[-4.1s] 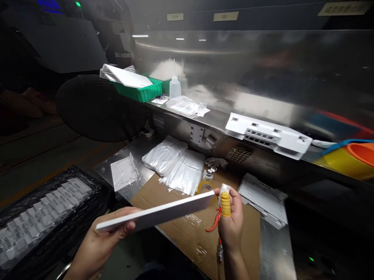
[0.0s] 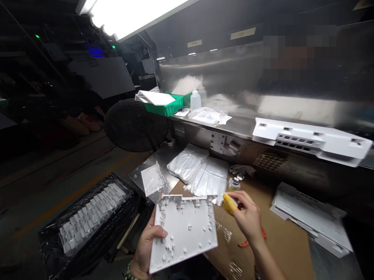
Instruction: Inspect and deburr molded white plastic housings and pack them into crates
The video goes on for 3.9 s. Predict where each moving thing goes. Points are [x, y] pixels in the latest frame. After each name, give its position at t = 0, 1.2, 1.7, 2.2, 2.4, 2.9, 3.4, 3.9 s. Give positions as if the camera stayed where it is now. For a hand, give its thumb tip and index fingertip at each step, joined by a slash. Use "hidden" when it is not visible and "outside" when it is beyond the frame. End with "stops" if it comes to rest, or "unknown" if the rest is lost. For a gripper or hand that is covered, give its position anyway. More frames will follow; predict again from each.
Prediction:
white plastic housing: [183, 230] [181, 224] [142, 234] [123, 263] [129, 271] [110, 266] [162, 249] [223, 230]
small white deburring blade: [226, 196] [233, 202] stops
red air blow gun: [262, 235] [262, 235] [214, 258] outside outside [178, 279] [266, 237] [257, 219]
left hand: [166, 230]/[165, 198] [162, 225]/[158, 199] [129, 241]/[134, 236] [123, 273]/[122, 270] outside outside/[106, 277] unknown
right hand: [228, 199]/[224, 197] [244, 210]/[245, 203] unknown

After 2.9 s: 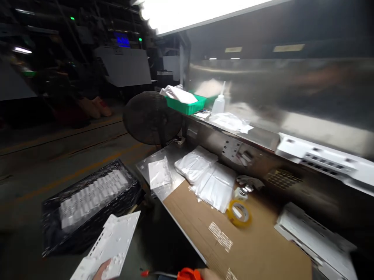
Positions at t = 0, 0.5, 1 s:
white plastic housing: [111, 247] [165, 243] [230, 237]
red air blow gun: [187, 274] [274, 254] [268, 234]
right hand: outside [267, 246]/[264, 249] [262, 253]/[251, 246]

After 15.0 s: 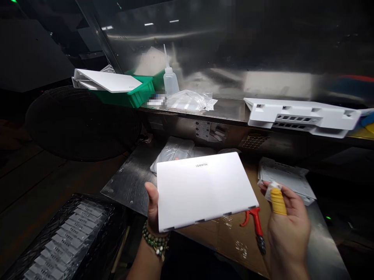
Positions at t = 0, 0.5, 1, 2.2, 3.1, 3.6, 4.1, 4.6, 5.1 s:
white plastic housing: [205, 189] [214, 195] [219, 192] [214, 200] [235, 211] [229, 204] [228, 208] [222, 203] [218, 202]
small white deburring blade: [272, 189] [262, 188] [270, 190] [282, 207] [294, 219] [285, 208] [271, 201] [257, 212] [239, 222]
left hand: [147, 177]/[178, 165] [160, 177]/[187, 167] [203, 202]/[188, 174] [176, 196]/[180, 193] [174, 216]/[192, 214] [196, 191]/[207, 185] [213, 217]/[213, 217] [214, 220]/[217, 218] [210, 222]/[218, 219]
right hand: [268, 191]/[276, 184] [262, 188]/[253, 184] [269, 192]/[265, 187] [290, 201]/[268, 201] [298, 211]/[283, 208] [291, 207]/[278, 204] [275, 202]/[270, 202] [256, 219]/[258, 211] [233, 213]/[231, 208]

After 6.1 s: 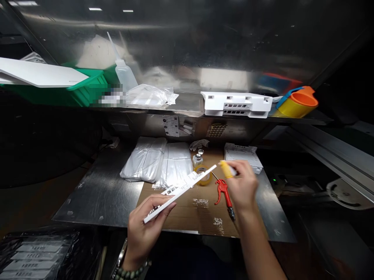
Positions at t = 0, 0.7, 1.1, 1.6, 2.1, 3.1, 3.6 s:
white plastic housing: [181, 191] [178, 188] [177, 180] [175, 179] [175, 181] [155, 186] [157, 200]
small white deburring blade: [229, 168] [211, 184] [201, 197] [155, 225] [177, 206] [204, 182] [213, 166]
left hand: [171, 206]/[172, 203] [168, 203]/[156, 177] [154, 177]/[168, 174] [166, 176]/[161, 159] [166, 179]/[159, 163] [132, 193]/[142, 166] [135, 211]/[135, 184]
right hand: [226, 167]/[224, 165] [213, 182]/[210, 180] [204, 204]/[201, 192] [165, 221]/[158, 218] [168, 218]/[162, 216] [211, 186]/[203, 182] [217, 169]/[212, 165]

